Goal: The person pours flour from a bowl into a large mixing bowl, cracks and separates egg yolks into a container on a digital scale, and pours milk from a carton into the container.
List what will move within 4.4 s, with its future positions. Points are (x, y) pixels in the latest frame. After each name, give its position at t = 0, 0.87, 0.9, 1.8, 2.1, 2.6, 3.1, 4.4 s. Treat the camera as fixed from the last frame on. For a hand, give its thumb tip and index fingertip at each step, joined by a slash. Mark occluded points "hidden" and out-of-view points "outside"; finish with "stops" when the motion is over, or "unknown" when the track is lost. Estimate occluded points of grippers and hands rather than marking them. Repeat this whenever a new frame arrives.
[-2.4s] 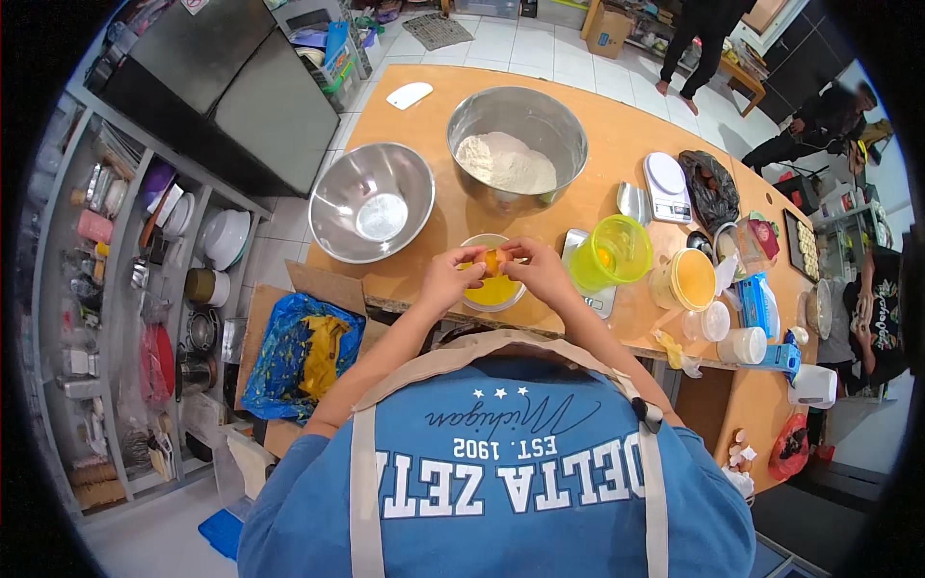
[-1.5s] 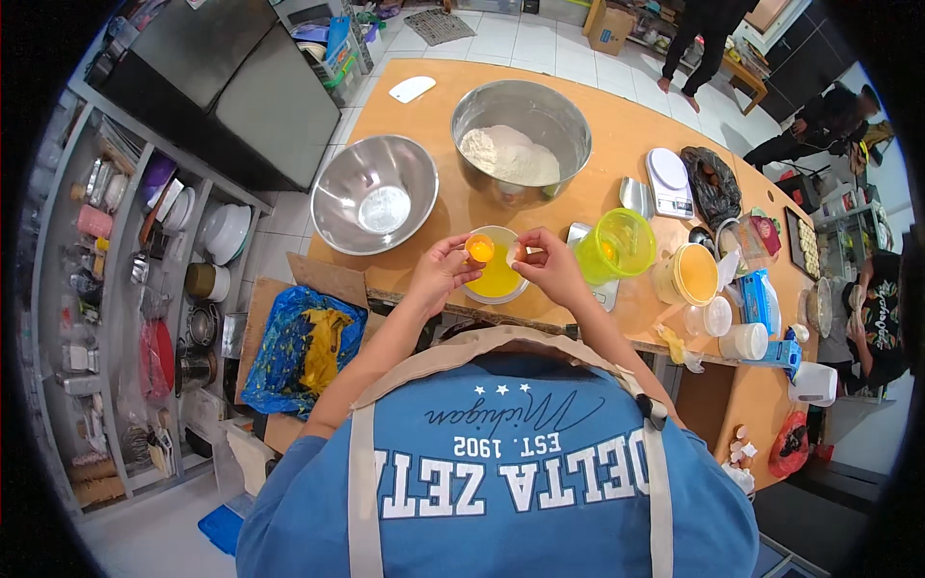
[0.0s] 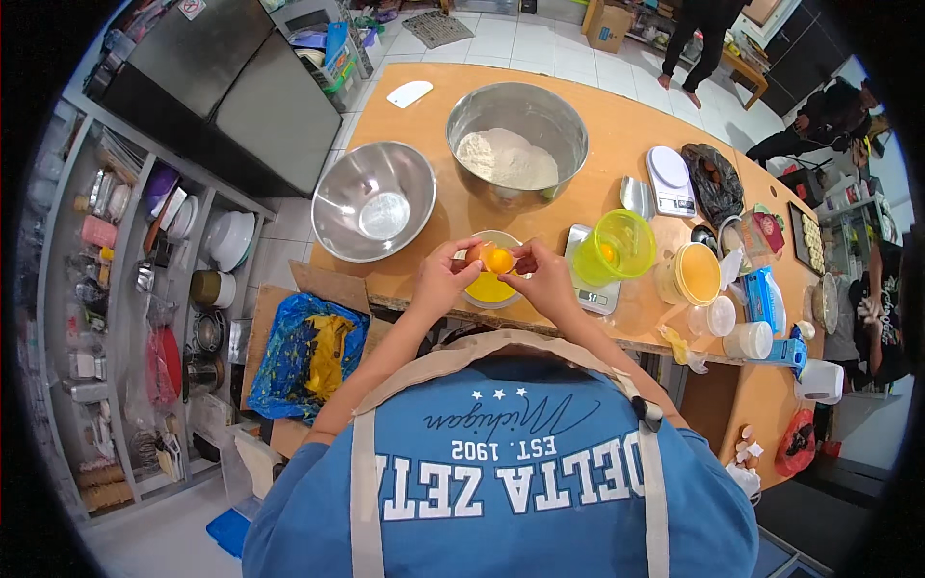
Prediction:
left hand: (475, 264)/(475, 238) (469, 271)/(487, 249) (469, 272)/(489, 252) (475, 260)/(478, 246) (470, 259)/(470, 244) (470, 258)/(470, 242) (474, 259)/(473, 241) (488, 267)/(485, 242)
right hand: (502, 273)/(516, 251) (511, 270)/(523, 251) (511, 270)/(523, 251) (512, 269)/(508, 250) (521, 264)/(517, 251) (512, 270)/(522, 249) stops

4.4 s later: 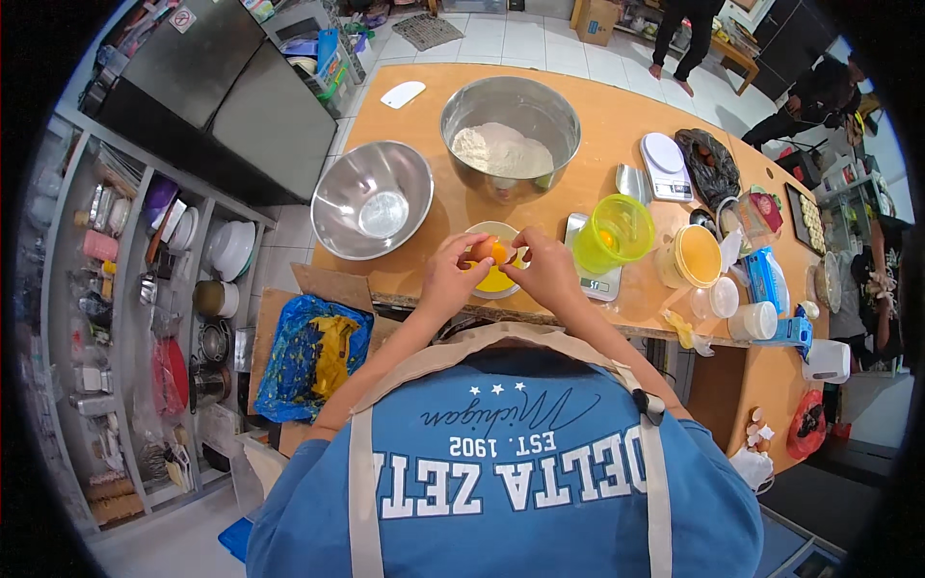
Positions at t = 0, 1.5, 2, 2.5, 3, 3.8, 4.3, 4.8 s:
left hand: (487, 257)/(483, 232) (470, 247)/(475, 246) (472, 250)/(480, 253) stops

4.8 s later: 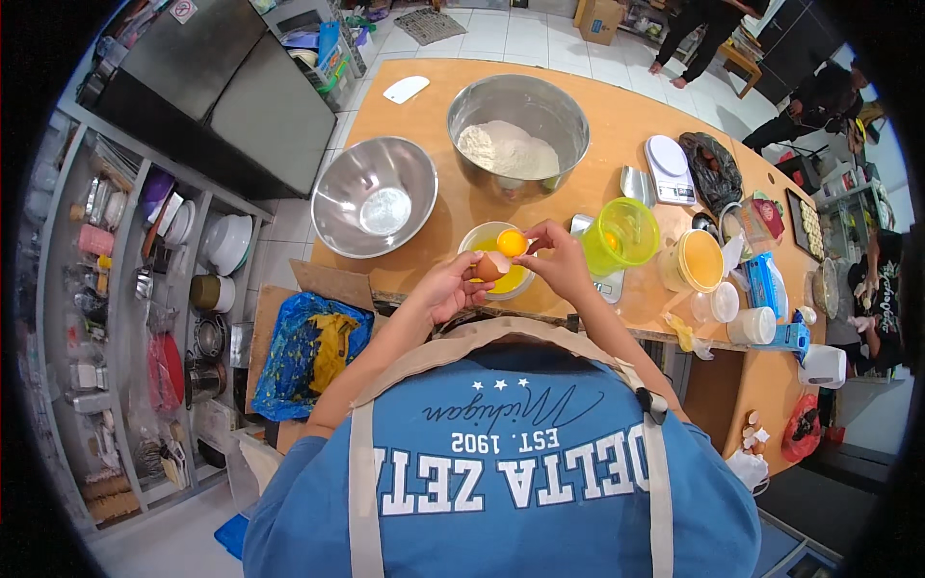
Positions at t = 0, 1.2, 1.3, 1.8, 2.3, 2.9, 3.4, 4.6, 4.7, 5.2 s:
brown eggshell half: (491, 267) (484, 261) (482, 255) (484, 249) (488, 251) (483, 247) (483, 248) (473, 244) (476, 244) (481, 252)
left hand: (475, 248)/(489, 258) (470, 246)/(483, 253) (467, 244)/(478, 248) (477, 249)/(474, 236) (481, 251)/(480, 239) (479, 252)/(473, 231) (483, 255)/(476, 231) (475, 252)/(468, 228) (476, 252)/(470, 229) (478, 250)/(474, 240)

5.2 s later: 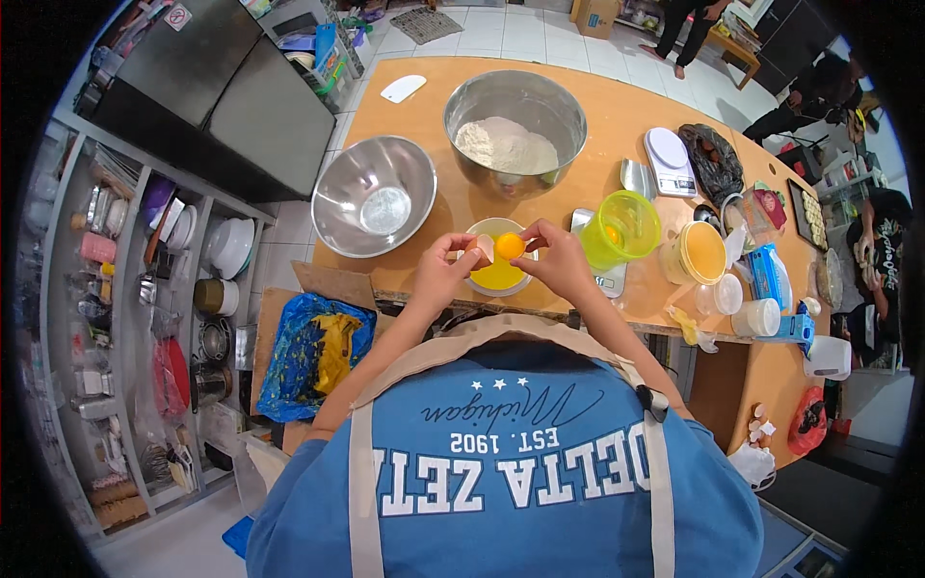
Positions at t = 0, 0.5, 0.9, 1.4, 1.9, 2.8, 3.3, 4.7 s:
brown eggshell half: (512, 247) (507, 248) (509, 241) (506, 243) (504, 238) (514, 238) (534, 222) (617, 201)
right hand: (515, 259)/(527, 238) (511, 260)/(522, 237) (513, 254)/(525, 232) (510, 255)/(520, 233) (507, 252)/(518, 232) (517, 250)/(529, 230) (540, 236)/(554, 217) (631, 212)/(627, 209)

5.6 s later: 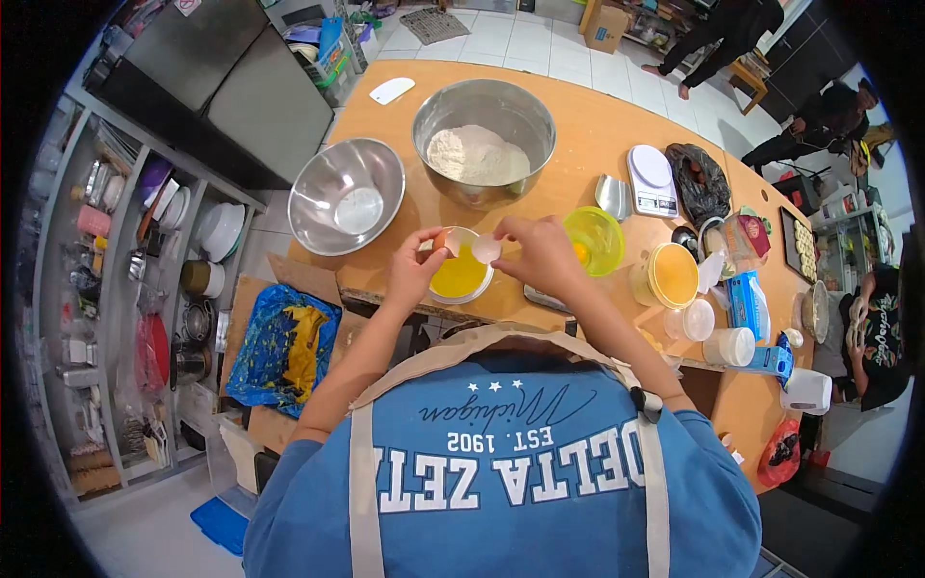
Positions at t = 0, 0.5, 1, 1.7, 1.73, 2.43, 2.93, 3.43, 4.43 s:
white plastic tub: (457, 270) (457, 270) (457, 270) (460, 267) (456, 265) (445, 261) (432, 267) (509, 198) (660, 213)
brown eggshell half: (447, 243) (445, 254) (449, 262) (575, 325) (577, 324) (611, 307) (640, 310) (634, 294) (660, 322)
brown eggshell half: (486, 250) (444, 246) (453, 261) (580, 323) (582, 323) (613, 304) (643, 307) (636, 291) (662, 319)
left hand: (444, 246)/(443, 230) (430, 244)/(439, 233) (435, 255)/(446, 239) (470, 290)/(476, 223) (465, 281)/(463, 218) (420, 275)/(422, 279) (401, 282)/(409, 271) (454, 202)/(465, 187) (651, 208)/(646, 212)
right hand: (498, 260)/(503, 235) (459, 262)/(453, 231) (445, 279)/(461, 233) (568, 334)/(595, 309) (570, 333)/(597, 308) (604, 317)/(619, 287) (633, 318)/(649, 292) (632, 303)/(644, 275) (659, 332)/(667, 305)

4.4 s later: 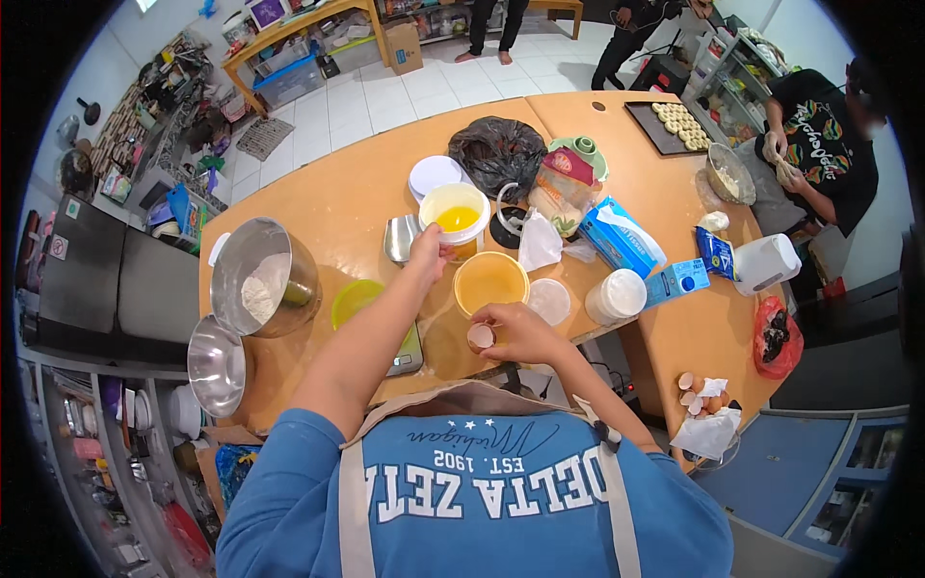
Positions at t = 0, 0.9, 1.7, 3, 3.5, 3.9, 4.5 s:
brown eggshell half: (480, 341) (484, 329) (346, 422) (283, 563) (303, 509) (585, 421) (682, 428)
brown eggshell half: (480, 337) (485, 325) (344, 416) (280, 561) (301, 505) (590, 417) (683, 425)
left hand: (443, 222)/(446, 227) (392, 274)/(369, 254) (327, 506)/(297, 506) outside (338, 577)/outside (360, 520)/(330, 514) (465, 450)/(444, 434)
right hand: (485, 351)/(479, 320) (486, 342)/(480, 305) (354, 432)/(329, 401) (288, 564)/(268, 558) (311, 516)/(288, 491) (580, 432)/(600, 399) (674, 428)/(696, 418)

